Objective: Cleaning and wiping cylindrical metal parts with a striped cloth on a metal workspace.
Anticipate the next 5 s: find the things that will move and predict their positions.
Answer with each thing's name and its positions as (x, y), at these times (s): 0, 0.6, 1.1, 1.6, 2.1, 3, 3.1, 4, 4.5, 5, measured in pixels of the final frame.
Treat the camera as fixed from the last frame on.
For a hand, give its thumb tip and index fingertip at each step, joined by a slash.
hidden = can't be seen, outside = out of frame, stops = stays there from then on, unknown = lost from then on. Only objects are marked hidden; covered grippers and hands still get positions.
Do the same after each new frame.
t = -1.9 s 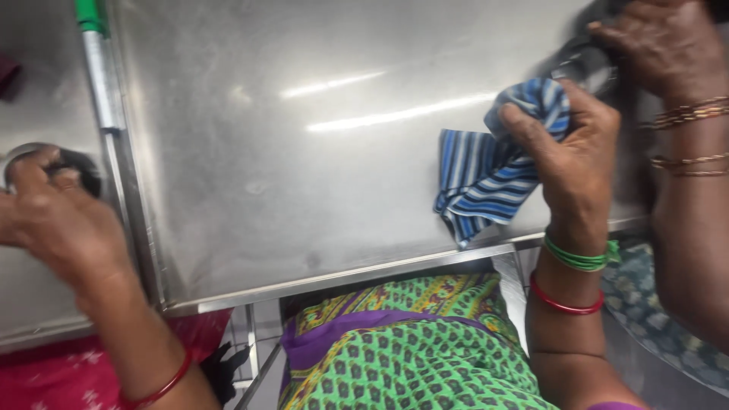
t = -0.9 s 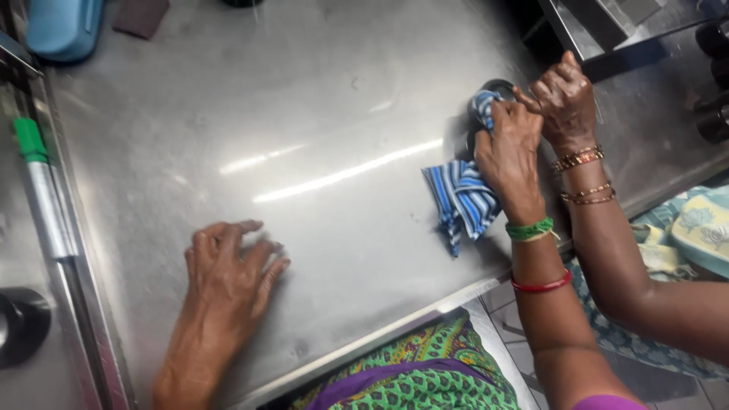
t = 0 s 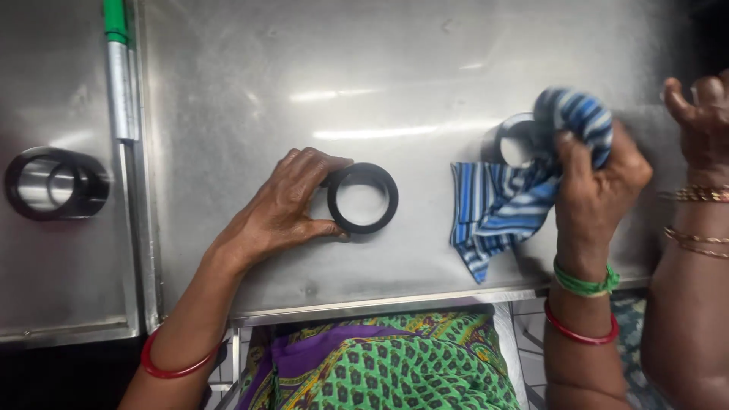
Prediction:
blue striped cloth: (524, 188) (485, 205) (390, 195) (354, 185) (408, 221) (498, 216) (498, 226) (611, 247) (708, 277) (643, 258)
black metal cylinder: (362, 199) (369, 198) (402, 202) stops
black metal cylinder: (518, 141) (440, 202) (442, 197) stops
black metal cylinder: hidden hidden hidden hidden hidden (649, 143) (649, 143) (649, 143) (640, 136) (638, 181)
left hand: (347, 246)/(351, 166) (366, 242)/(356, 164) (254, 126)/(290, 135) (266, 130)/(298, 139) (261, 124)/(292, 141) (465, 209)/(418, 191) (508, 221)/(473, 206) (552, 221)/(565, 195) (593, 170)/(612, 158) (587, 231)/(602, 199)
right hand: (570, 132)/(560, 140) (502, 148)/(487, 146) (355, 216)/(361, 171) (348, 224)/(364, 179) (418, 251)/(419, 226) (673, 203)/(601, 196) (575, 183)/(546, 172) (718, 211)/(674, 199) outside/(698, 287) (615, 264)/(632, 248)

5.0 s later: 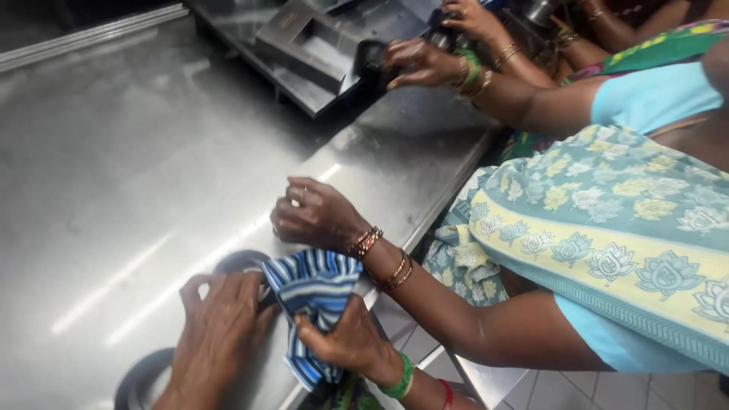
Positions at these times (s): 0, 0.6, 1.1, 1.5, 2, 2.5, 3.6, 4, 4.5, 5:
blue striped cloth: (312, 302) (311, 314) (308, 329) (305, 321) (312, 308) (337, 314) outside outside (298, 346) (306, 365)
black metal cylinder: (245, 277) (240, 293) (240, 308) (241, 301) (242, 293) (272, 342) outside outside outside outside
left hand: (276, 309)/(267, 282) (254, 332)/(259, 321) (262, 333)/(266, 322) (256, 325)/(265, 307) (278, 316)/(265, 295) (241, 297)/(273, 308) outside (144, 401)/(200, 386) (203, 385)/(215, 354) outside
right hand: (301, 321)/(301, 302) (302, 331)/(299, 322) (302, 336)/(303, 330) (296, 326)/(301, 321) (307, 314)/(306, 308) (344, 307)/(342, 304) (233, 394)/(224, 406) (282, 377)/(227, 392) (271, 313)/(294, 317) (282, 328)/(323, 330)

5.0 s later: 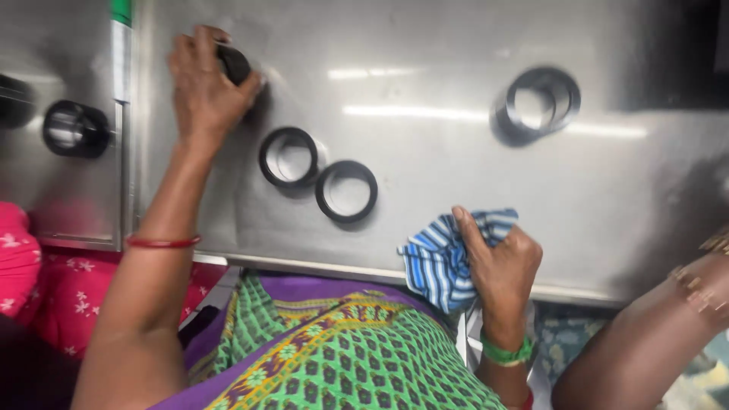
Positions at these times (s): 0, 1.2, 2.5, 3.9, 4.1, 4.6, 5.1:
blue striped cloth: (447, 256) (373, 106) (449, 202) (364, 105) (360, 135) (340, 183) (393, 155)
black metal cylinder: (289, 157) (285, 156) (232, 168) (114, 28) stops
black metal cylinder: (346, 191) hidden hidden (347, 154) (345, 144) (341, 165) (330, 130)
black metal cylinder: (232, 66) (176, 22) stops
left hand: (258, 80)/(224, 40) (227, 127)/(264, 117) (218, 100)/(302, 119) (323, 114)/(361, 119) (311, 93)/(342, 107) (294, 91)/(336, 95) (275, 91)/(318, 105)
right hand: (459, 211)/(485, 248) (554, 82)/(548, 94) (548, 128)/(555, 124) (330, 105)/(351, 102) (369, 96)/(355, 111) (362, 100)/(343, 134) (559, 165)/(560, 170)

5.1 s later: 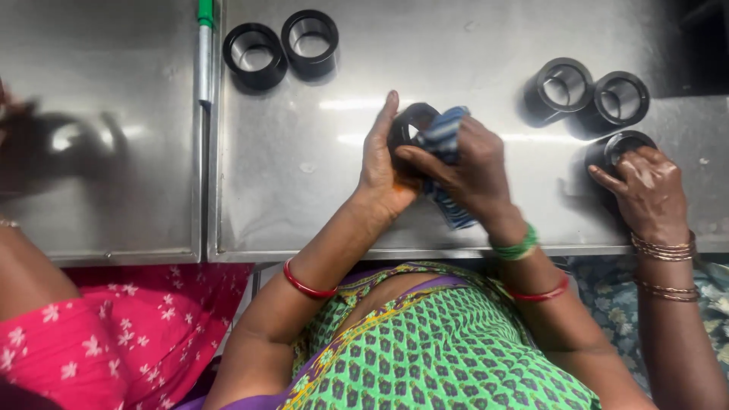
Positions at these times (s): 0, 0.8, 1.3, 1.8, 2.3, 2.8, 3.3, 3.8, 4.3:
blue striped cloth: (445, 159) (559, 202) (573, 193) (482, 145) (454, 206) (475, 227) (548, 186) (509, 199) (489, 192)
black metal cylinder: (415, 137) (274, 98) (274, 98) (274, 98) (274, 98) (274, 98) hidden hidden hidden
black metal cylinder: (559, 90) (559, 90) (487, 126) (449, 152) (469, 161) (484, 156) (451, 164) (462, 157) (424, 106)
left hand: (386, 100)/(424, 113) (489, 84)/(504, 61) (517, 151)/(506, 132) (427, 105)/(450, 112) (452, 106)/(479, 105) (439, 100)/(481, 113) (428, 86)/(510, 117) (461, 110)/(499, 130) (452, 109)/(438, 100)
right hand: (620, 165)/(619, 170) (608, 169)/(635, 169) (613, 159)/(604, 166) (475, 116)/(468, 105) (526, 109)/(464, 149) (578, 139)/(495, 145) (585, 195)/(565, 193) (528, 164)/(528, 173) (458, 187)/(473, 183)

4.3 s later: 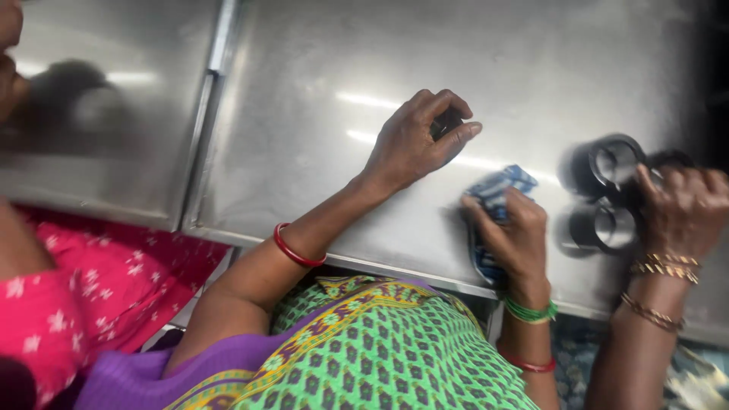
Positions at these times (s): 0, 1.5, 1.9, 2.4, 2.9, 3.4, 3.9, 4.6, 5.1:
blue striped cloth: (493, 211) (518, 222) (599, 283) (599, 252) (549, 224) (523, 117) (468, 161) (453, 191) (463, 203)
black metal cylinder: (447, 121) outside outside outside hidden hidden hidden hidden hidden
black metal cylinder: (609, 163) (639, 150) (617, 155) (483, 123) (439, 141) (437, 148) stops
black metal cylinder: (604, 227) (604, 227) (628, 230) (536, 183) (499, 188) stops
black metal cylinder: (665, 173) (665, 173) (695, 175) (557, 124) (495, 135) stops
left hand: (473, 127)/(460, 118) (610, 176)/(647, 143) (640, 224)/(673, 188) (530, 169)/(543, 149) (435, 150)/(443, 119) (397, 136)/(397, 117) (398, 139)/(398, 126) (379, 132)/(378, 126) (391, 134)/(389, 135)
right hand: (465, 202)/(478, 201) (494, 212)/(511, 219) (625, 271)/(621, 281) (636, 226)/(634, 234) (548, 177)/(552, 181) (486, 148)/(490, 138) (419, 189)/(432, 163) (451, 224)/(450, 210) (462, 235)/(467, 213)

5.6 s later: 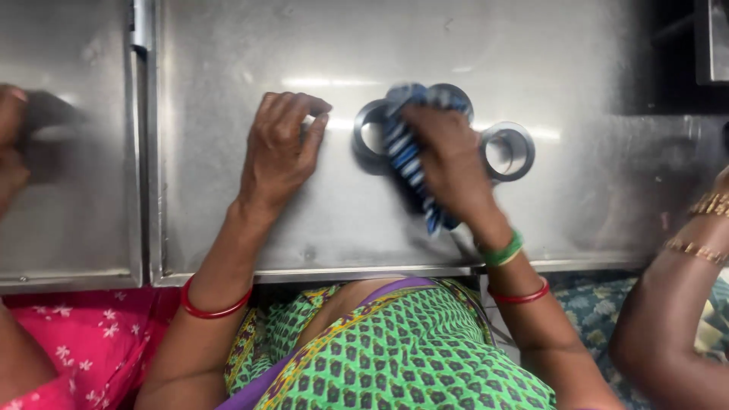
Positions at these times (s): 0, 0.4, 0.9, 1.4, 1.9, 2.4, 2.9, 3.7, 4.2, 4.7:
blue striped cloth: (410, 142) (373, 204) (408, 212) (437, 229) (563, 251) (478, 195) (445, 186) (427, 238) (438, 206) (561, 224)
black metal cylinder: (377, 132) (377, 132) (377, 132) (377, 132) (370, 123) (375, 162) (389, 179) (400, 179) (354, 194) (130, 81)
left hand: (318, 115)/(319, 111) (339, 131)/(330, 116) (389, 162)/(409, 157) (445, 205)/(431, 179) (400, 167)/(377, 144) (382, 172)/(376, 171) (359, 138)/(377, 147) (355, 127)/(393, 141) (299, 132)/(375, 151) (165, 76)/(128, 78)
right hand: (435, 146)/(411, 115) (407, 210)/(371, 199) (436, 185)/(435, 170) (603, 116)/(602, 110) (592, 126)/(594, 118) (609, 103)/(615, 106) (453, 149)/(444, 146) (442, 151)/(407, 162) (459, 181)/(471, 171) (622, 174)/(606, 178)

